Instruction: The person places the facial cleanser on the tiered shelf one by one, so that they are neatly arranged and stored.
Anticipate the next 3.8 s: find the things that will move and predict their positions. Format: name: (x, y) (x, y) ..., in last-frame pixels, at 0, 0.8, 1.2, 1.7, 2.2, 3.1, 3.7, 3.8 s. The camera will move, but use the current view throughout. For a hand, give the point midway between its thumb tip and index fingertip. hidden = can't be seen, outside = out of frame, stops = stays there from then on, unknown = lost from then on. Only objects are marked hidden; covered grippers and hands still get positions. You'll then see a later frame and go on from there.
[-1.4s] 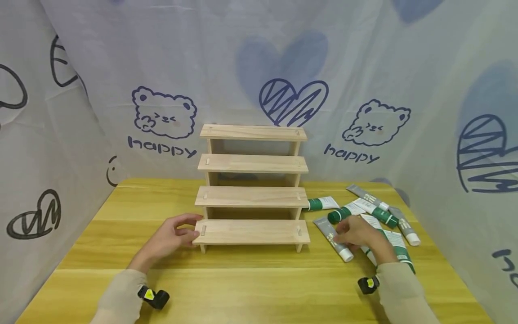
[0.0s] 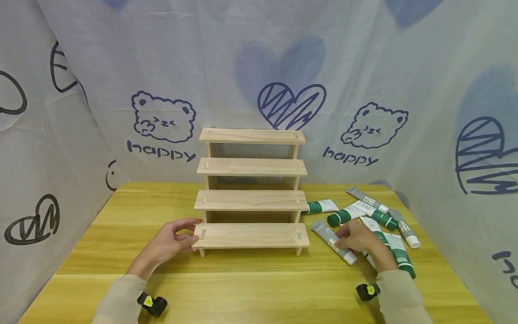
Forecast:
gray cleanser tube with white cap: (333, 242) (337, 207) (333, 186) (322, 163) (309, 145) (276, 119) (255, 112) (251, 112)
right hand: (331, 236) (334, 207) (330, 185) (320, 165) (307, 148) (276, 125) (255, 119) (252, 119)

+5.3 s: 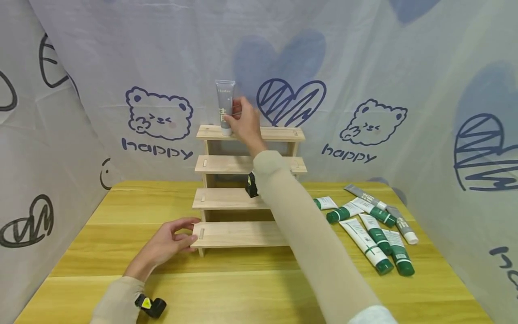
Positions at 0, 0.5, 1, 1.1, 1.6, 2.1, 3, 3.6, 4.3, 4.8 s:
right hand: (228, 113) (243, 121) (281, 157) (290, 163) (317, 189) (336, 211) (358, 228) (363, 234) (361, 238) (357, 241)

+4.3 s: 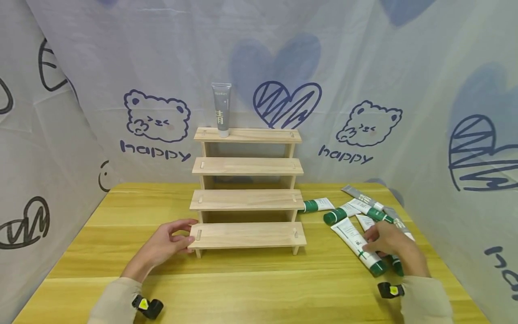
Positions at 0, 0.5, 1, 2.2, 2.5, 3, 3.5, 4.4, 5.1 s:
white cleanser tube with green cap: (358, 247) (356, 247) (354, 248) (348, 220) (342, 207) (332, 193) (327, 174) (318, 145) (298, 123)
right hand: (357, 238) (353, 241) (350, 243) (345, 219) (339, 208) (330, 194) (326, 176) (317, 149) (298, 128)

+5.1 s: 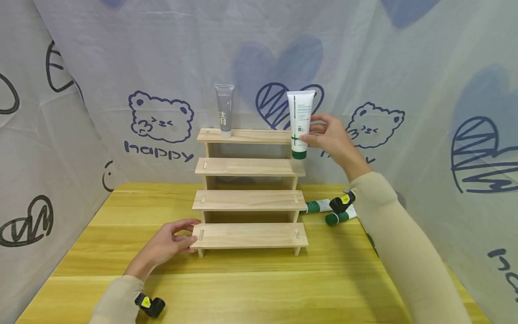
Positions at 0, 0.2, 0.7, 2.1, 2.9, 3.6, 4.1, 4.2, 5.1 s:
white cleanser tube with green cap: (300, 124) (294, 120) (279, 109) (258, 106) stops
right hand: (300, 129) (295, 125) (279, 115) (260, 113) (259, 114) (263, 114) (278, 116) (283, 120) (330, 152)

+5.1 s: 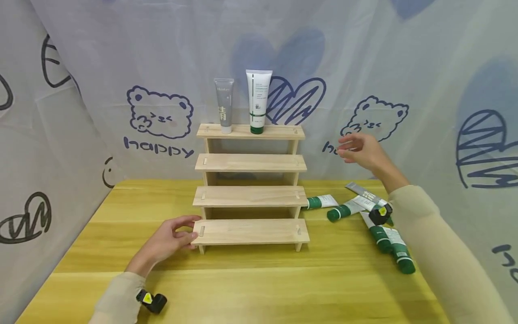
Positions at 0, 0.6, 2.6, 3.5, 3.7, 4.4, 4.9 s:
gray cleanser tube with white cap: (405, 223) (405, 223) hidden hidden hidden (399, 193) (382, 181)
right hand: (332, 148) (354, 172) unknown

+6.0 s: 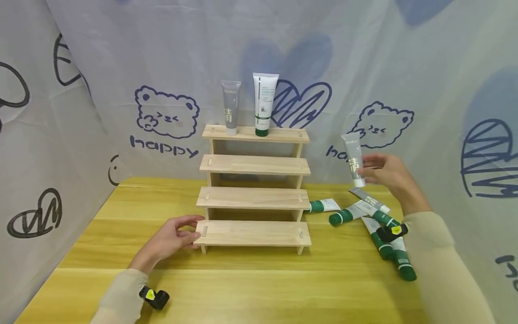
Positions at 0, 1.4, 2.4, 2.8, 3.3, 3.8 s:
gray cleanser tube with white cap: (355, 159) (327, 120) (302, 108) (295, 109) stops
right hand: (350, 165) (323, 128) (301, 119) (294, 120) stops

